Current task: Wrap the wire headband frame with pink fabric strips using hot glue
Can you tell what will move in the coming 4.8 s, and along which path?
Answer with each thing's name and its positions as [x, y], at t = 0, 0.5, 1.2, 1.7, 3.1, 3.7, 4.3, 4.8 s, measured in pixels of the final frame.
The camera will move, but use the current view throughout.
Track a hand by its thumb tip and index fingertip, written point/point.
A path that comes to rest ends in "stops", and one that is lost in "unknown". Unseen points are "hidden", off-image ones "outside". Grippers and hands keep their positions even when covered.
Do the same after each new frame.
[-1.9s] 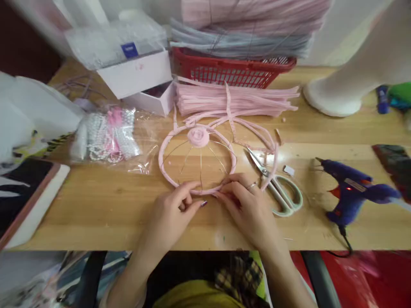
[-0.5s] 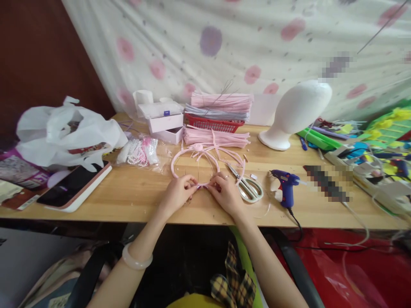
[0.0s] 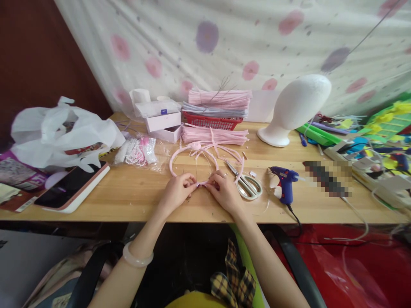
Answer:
pink-wrapped wire headband frame: [194, 165] [194, 166] [199, 167] [201, 162] [186, 162] [188, 161] [186, 158] [186, 155]
left hand: [198, 185]/[195, 186] [197, 188]/[196, 184] [185, 173]/[188, 167] [185, 165]/[183, 159] [179, 175]/[180, 166] [179, 179]/[179, 166] [182, 161]/[184, 165] [176, 158]/[177, 160]
right hand: [207, 183]/[209, 188] [207, 183]/[209, 188] [208, 165]/[214, 170] [218, 160]/[219, 161] [206, 169]/[200, 170] [208, 170]/[200, 170] [204, 171]/[198, 174] [205, 165]/[196, 166]

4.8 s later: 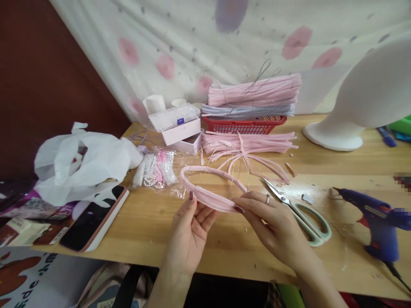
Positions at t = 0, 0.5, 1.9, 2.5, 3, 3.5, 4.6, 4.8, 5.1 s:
pink-wrapped wire headband frame: [213, 188] [208, 186] [210, 216] [217, 204] [216, 185] [225, 181] [235, 140] [233, 146] [233, 150]
left hand: [199, 192]/[200, 194] [220, 204]/[223, 205] [200, 227]/[197, 232] [216, 221]/[206, 210] [201, 186]/[194, 176] [211, 148]/[211, 142] [179, 123]/[203, 117] [179, 124]/[198, 121] [167, 130]/[193, 116]
right hand: [243, 207]/[228, 208] [229, 202]/[224, 207] [227, 250]/[216, 240] [256, 260]/[245, 252] unknown

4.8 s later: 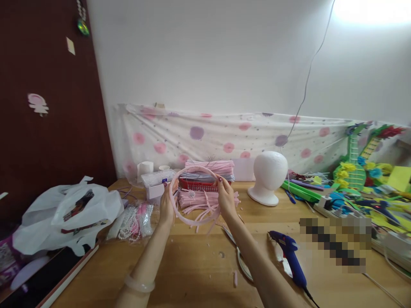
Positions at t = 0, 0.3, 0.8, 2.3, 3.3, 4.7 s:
pink-wrapped wire headband frame: [196, 196] [196, 198] [194, 199] [193, 216] [195, 219] [194, 240]
left hand: [166, 181]/[177, 180] [159, 183]/[174, 177] [166, 183]/[177, 176] [175, 209]/[177, 200] [177, 211]/[178, 199] [156, 245]/[163, 243]
right hand: [212, 179]/[212, 175] [219, 179]/[214, 177] [209, 193]/[208, 179] [213, 202]/[210, 201] [210, 207]/[209, 206] [219, 251]/[215, 251]

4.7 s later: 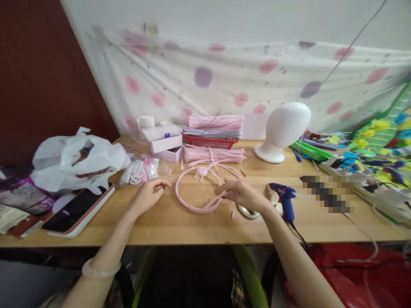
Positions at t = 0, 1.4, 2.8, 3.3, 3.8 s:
pink-wrapped wire headband frame: [200, 188] [197, 215] [189, 195] [191, 201] [191, 203]
left hand: [165, 190]/[171, 189] [185, 241]/[177, 186] unknown
right hand: [222, 197]/[218, 196] [209, 213]/[214, 197] [198, 189]/[199, 169] [197, 200]/[201, 183] [199, 216]/[202, 184]

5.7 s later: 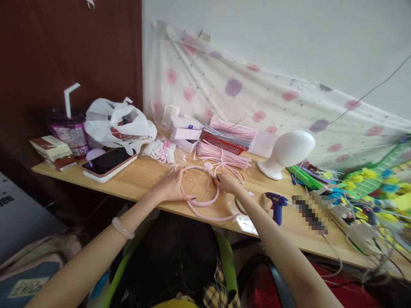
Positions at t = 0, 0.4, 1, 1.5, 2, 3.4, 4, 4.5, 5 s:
pink-wrapped wire headband frame: [199, 186] [200, 185] [199, 186] [200, 185] [200, 188] [202, 177] [203, 177] [207, 175] [206, 175]
blue hot glue gun: [277, 204] [277, 204] [277, 204] [277, 204] [277, 204] [277, 204] [264, 222] [249, 242] [239, 232]
left hand: [192, 198]/[190, 172] [193, 198]/[190, 173] [192, 197]/[190, 171] [191, 196]/[188, 171] [191, 198]/[190, 168] [191, 189]/[190, 172] [190, 191]/[192, 171] [202, 192]/[200, 171] [201, 194]/[199, 172]

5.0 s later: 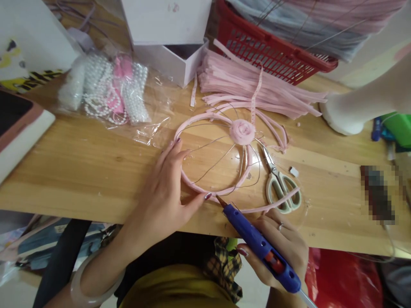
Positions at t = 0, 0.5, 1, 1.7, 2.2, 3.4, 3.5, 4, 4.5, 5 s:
blue hot glue gun: [260, 245] [263, 248] [265, 247] [279, 237] [280, 236] [363, 229] [373, 209] [352, 199] stops
left hand: [200, 189]/[196, 151] [201, 188]/[195, 153] [202, 188]/[196, 154] [200, 187]/[195, 154] [201, 188]/[194, 154] [199, 184]/[195, 154] [198, 183]/[195, 153] [196, 180]/[193, 155] stops
right hand: [239, 237]/[246, 235] [244, 237]/[246, 235] [244, 242]/[246, 233] [260, 229]/[268, 233] [258, 229]/[264, 226] [342, 216]/[329, 215] [361, 197]/[339, 204] [344, 258]/[348, 260] [242, 208]/[243, 208] [249, 190]/[248, 195]

